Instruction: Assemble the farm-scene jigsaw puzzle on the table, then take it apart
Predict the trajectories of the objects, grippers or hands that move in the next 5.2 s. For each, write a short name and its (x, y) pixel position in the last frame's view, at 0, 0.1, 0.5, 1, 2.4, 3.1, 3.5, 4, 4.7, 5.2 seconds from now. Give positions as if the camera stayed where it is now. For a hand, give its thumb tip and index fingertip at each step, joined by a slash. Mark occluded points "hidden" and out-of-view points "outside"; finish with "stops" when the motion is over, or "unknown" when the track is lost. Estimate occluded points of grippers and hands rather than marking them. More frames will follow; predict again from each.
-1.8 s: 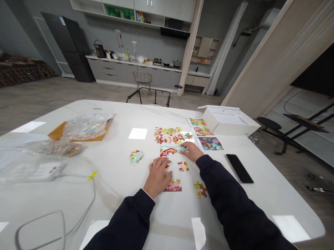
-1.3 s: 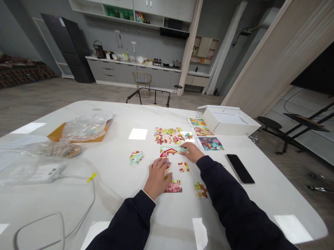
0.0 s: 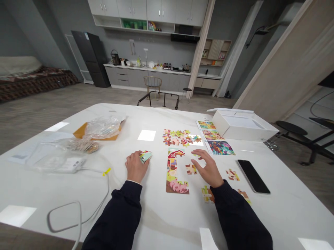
mint puzzle piece with red roof: (146, 156) (146, 155) (150, 154) (151, 154) (191, 165) (189, 153) stops
left hand: (146, 159)/(141, 153) (147, 159)/(142, 153) (148, 159)/(145, 154) (148, 159)/(145, 155) (191, 172)/(193, 164) (190, 157)/(189, 154) (189, 156)/(190, 154) (185, 158)/(186, 149) (186, 158)/(189, 155) (181, 154)/(182, 147)
right hand: (193, 159)/(191, 153) (191, 160)/(189, 155) (186, 165)/(183, 160) (185, 166)/(183, 161) (190, 166)/(193, 155) (196, 165)/(194, 155) stops

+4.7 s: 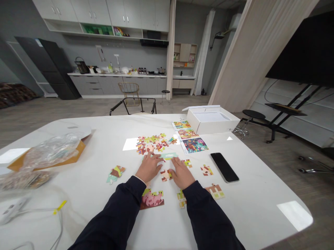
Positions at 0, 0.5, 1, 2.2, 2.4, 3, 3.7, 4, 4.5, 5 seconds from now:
brown puzzle piece with lime stripe: (118, 171) (118, 171) (117, 171) (158, 178) (158, 178) (157, 176) (157, 174) (158, 173) (159, 177) (171, 198)
left hand: (161, 165)/(164, 161) (154, 161)/(155, 153) (118, 175)/(113, 168) (157, 185)/(157, 171) (156, 184)/(157, 172) (155, 182)/(154, 172) (155, 181)/(151, 169) (154, 181)/(151, 168) (155, 181)/(154, 171) (169, 207)/(168, 199)
right hand: (171, 170)/(171, 159) (171, 169)/(170, 159) (171, 168)/(170, 159) (157, 171)/(157, 168) (157, 172)/(158, 167) (162, 165)/(160, 167) (161, 168)/(163, 173) (161, 168)/(165, 173) (160, 170)/(164, 174) (182, 177)/(181, 176)

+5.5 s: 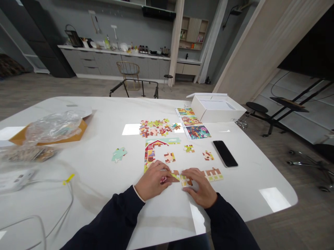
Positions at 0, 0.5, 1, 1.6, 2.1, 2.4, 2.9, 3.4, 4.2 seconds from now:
plain mint puzzle piece: (120, 153) (120, 153) (120, 153) (120, 153) (121, 153) (125, 149) (170, 144) (168, 159) (169, 155)
yellow-green puzzle piece with brown fence: (186, 181) (188, 177) (190, 175) stops
left hand: (172, 183)/(177, 178) (171, 182)/(176, 178) (171, 183)/(175, 175) (167, 179)/(168, 170) (119, 158)/(115, 151) (125, 155)/(119, 151) (166, 154)/(163, 143) (166, 167)/(167, 154) (162, 158)/(164, 148)
right hand: (184, 187)/(181, 175) (187, 181)/(184, 172) (194, 182)/(188, 169) (196, 179)/(188, 170) (195, 176)/(189, 169) (196, 172)/(193, 163) (173, 144)/(176, 141) (167, 159)/(168, 154) (170, 155)/(173, 152)

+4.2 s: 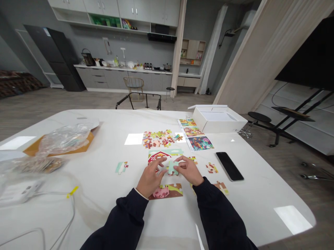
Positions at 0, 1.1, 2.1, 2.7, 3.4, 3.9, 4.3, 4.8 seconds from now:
plain mint puzzle piece: (172, 167) (178, 160) (180, 158) (176, 163) (169, 171) (169, 169) stops
left hand: (165, 170)/(167, 159) (176, 164)/(178, 161) (178, 163)/(180, 162) (174, 170)/(173, 161) (167, 178)/(169, 170) (165, 176)/(164, 165) stops
right hand: (172, 167)/(176, 163) (191, 154)/(192, 157) (189, 154)/(190, 158) (174, 166)/(175, 167) (168, 174)/(171, 175) (169, 172)/(174, 172) (170, 170)/(172, 171) (169, 172)/(171, 166)

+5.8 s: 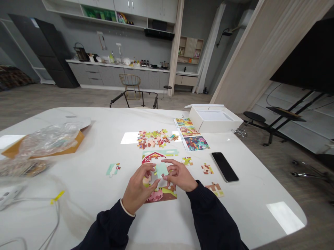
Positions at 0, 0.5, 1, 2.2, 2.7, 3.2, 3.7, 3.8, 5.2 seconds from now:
right hand: (162, 180)/(161, 162) (160, 179)/(161, 163) (186, 155)/(188, 150) (181, 159)/(182, 150) (180, 157)/(179, 150) (161, 180)/(162, 162) (161, 180)/(162, 164) (161, 180)/(162, 164) (164, 178)/(162, 162)

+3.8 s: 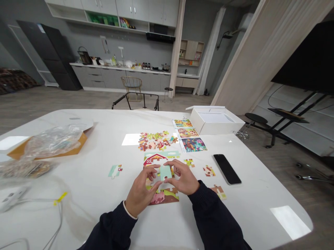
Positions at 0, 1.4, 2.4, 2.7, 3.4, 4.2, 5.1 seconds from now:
right hand: (163, 182)/(164, 166) (166, 180)/(164, 163) (166, 180)/(165, 166) (166, 180)/(165, 166) (166, 181)/(166, 166) (163, 183)/(166, 167) (169, 177)/(162, 168)

